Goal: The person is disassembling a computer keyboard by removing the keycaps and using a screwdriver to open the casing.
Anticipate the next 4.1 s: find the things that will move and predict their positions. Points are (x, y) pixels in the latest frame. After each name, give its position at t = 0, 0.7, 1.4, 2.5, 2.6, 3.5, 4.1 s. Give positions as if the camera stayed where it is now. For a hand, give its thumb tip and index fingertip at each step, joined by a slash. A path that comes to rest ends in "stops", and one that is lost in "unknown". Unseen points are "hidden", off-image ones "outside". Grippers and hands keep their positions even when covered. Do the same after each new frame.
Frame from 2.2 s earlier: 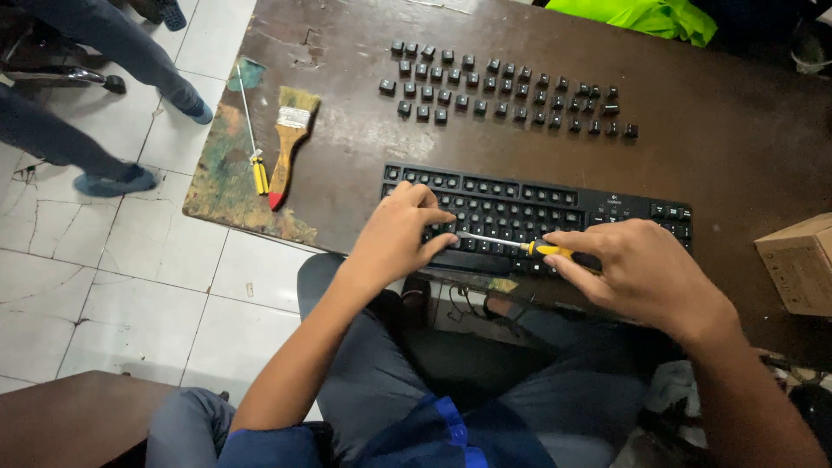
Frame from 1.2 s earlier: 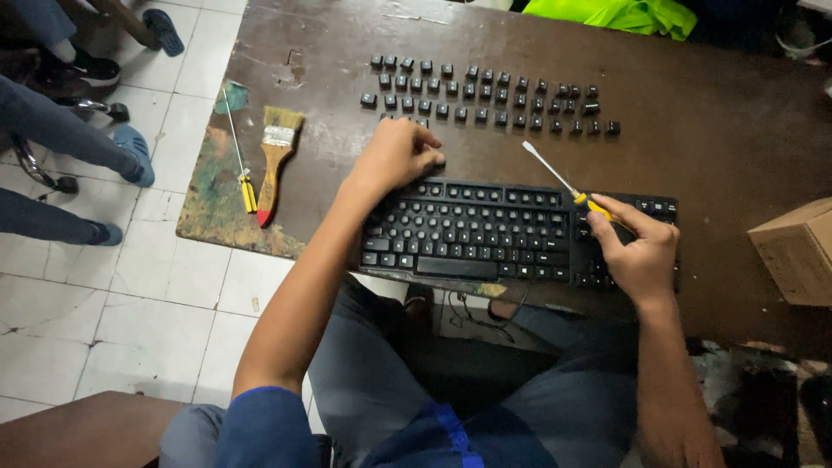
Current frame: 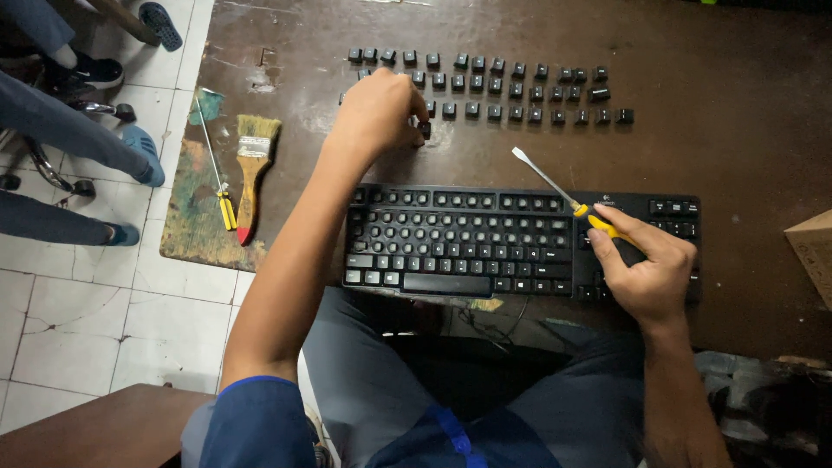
flathead screwdriver with yellow and black handle: (580, 209) (525, 275) (502, 283) (567, 227) stops
black keycap: hidden (438, 249) (428, 250) (449, 164) (449, 165) (444, 132) (448, 132)
left hand: (414, 143)/(424, 123) (446, 267)/(441, 233) (427, 258)/(425, 250) (437, 178)/(446, 145) (441, 180)/(448, 154) (443, 147)/(446, 128) (450, 179)/(449, 166)
right hand: (595, 231)/(600, 208) (548, 295)/(541, 266) (527, 307)/(526, 275) (570, 254)/(580, 231) stops

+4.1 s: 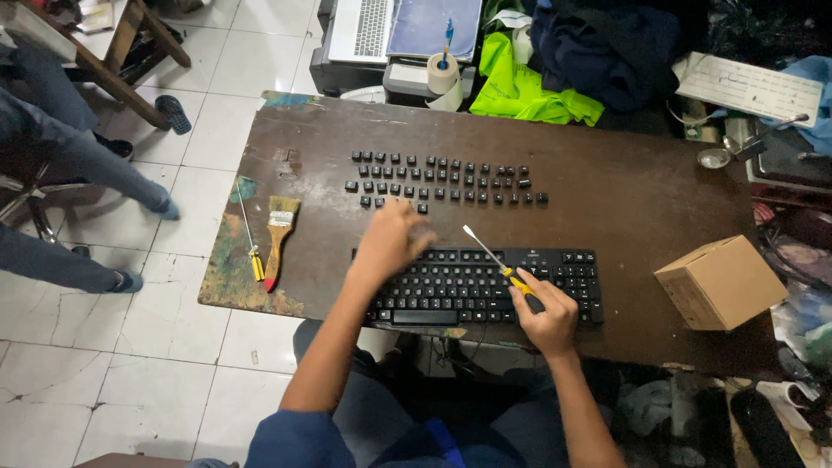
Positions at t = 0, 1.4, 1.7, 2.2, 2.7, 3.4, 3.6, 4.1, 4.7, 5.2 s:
flathead screwdriver with yellow and black handle: (506, 270) (488, 307) (480, 308) (457, 329) (528, 262) (534, 259) stops
black keycap: hidden (430, 294) (430, 294) (425, 292) (429, 233) (423, 227) (430, 220) (438, 207) stops
left hand: (427, 238)/(426, 230) (430, 299)/(429, 289) (431, 301)/(429, 289) (430, 299)/(428, 292) (429, 234)/(430, 232) (416, 238)/(422, 222) (424, 230)/(428, 217) (433, 214)/(436, 203) stops
right hand: (511, 287)/(516, 270) (500, 315)/(500, 304) (490, 319)/(492, 306) (469, 351)/(458, 328) (533, 279)/(538, 263) (536, 277)/(542, 260) stops

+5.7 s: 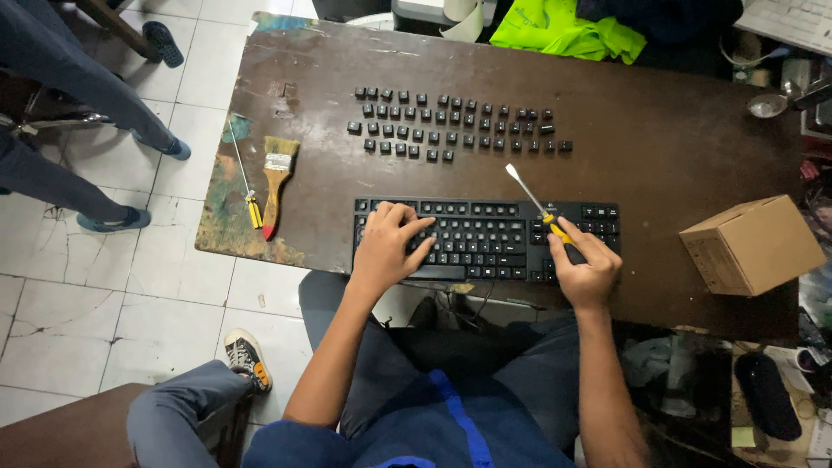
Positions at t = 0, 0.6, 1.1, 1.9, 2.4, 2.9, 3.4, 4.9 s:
flathead screwdriver with yellow and black handle: (547, 217) (505, 270) (475, 287) (559, 236) (577, 202) stops
black keycap: hidden (453, 250) (449, 246) (450, 222) (453, 186) (449, 188) (452, 181) (468, 160)
left hand: (430, 239)/(430, 225) (457, 261)/(451, 243) (452, 256)/(453, 242) (451, 228)/(447, 223) (455, 186)/(454, 181) (446, 191)/(450, 177) (451, 182)/(454, 176) (463, 171)/(468, 155)
right hand: (551, 236)/(558, 218) (524, 278)/(523, 268) (488, 310)/(479, 286) (570, 256)/(574, 236) (578, 219)/(587, 203) stops

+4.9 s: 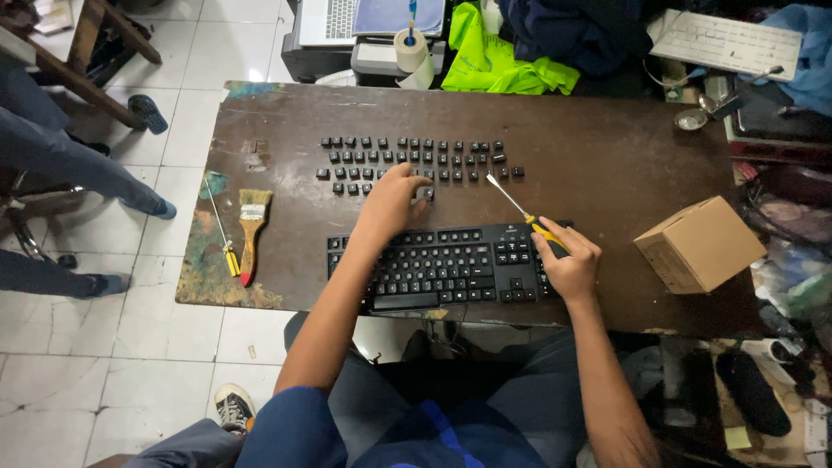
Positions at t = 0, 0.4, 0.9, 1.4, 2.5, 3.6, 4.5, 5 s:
flathead screwdriver with yellow and black handle: (529, 218) (484, 279) (461, 291) (451, 283) (499, 267) (548, 272) (548, 272) (498, 264)
black keycap: hidden hidden (430, 274) (430, 274) (422, 241) (442, 233) (440, 191) (435, 191)
left hand: (423, 203)/(427, 188) (427, 281)/(425, 270) (428, 283)/(424, 273) (427, 281)/(424, 272) (423, 247)/(421, 241) (445, 236)/(432, 186) (422, 225)/(422, 208) (440, 276)/(434, 262)
right hand: (533, 235)/(538, 219) (499, 292)/(494, 278) (474, 300)/(480, 291) (461, 291)/(472, 288) (516, 284)/(512, 263) (443, 241)/(441, 233) (443, 200)/(443, 185) (509, 277)/(507, 262)

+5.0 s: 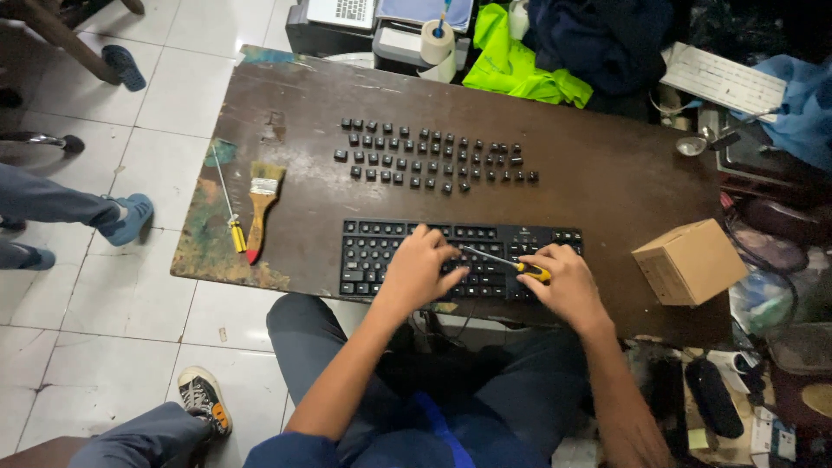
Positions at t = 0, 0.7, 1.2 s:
flathead screwdriver with yellow and black handle: (519, 265) (537, 244) (538, 239)
left hand: (461, 272)/(456, 257) (468, 193)/(463, 178) (464, 198)/(460, 185)
right hand: (524, 279)/(523, 264) (530, 252)/(531, 245) (531, 248)/(532, 243)

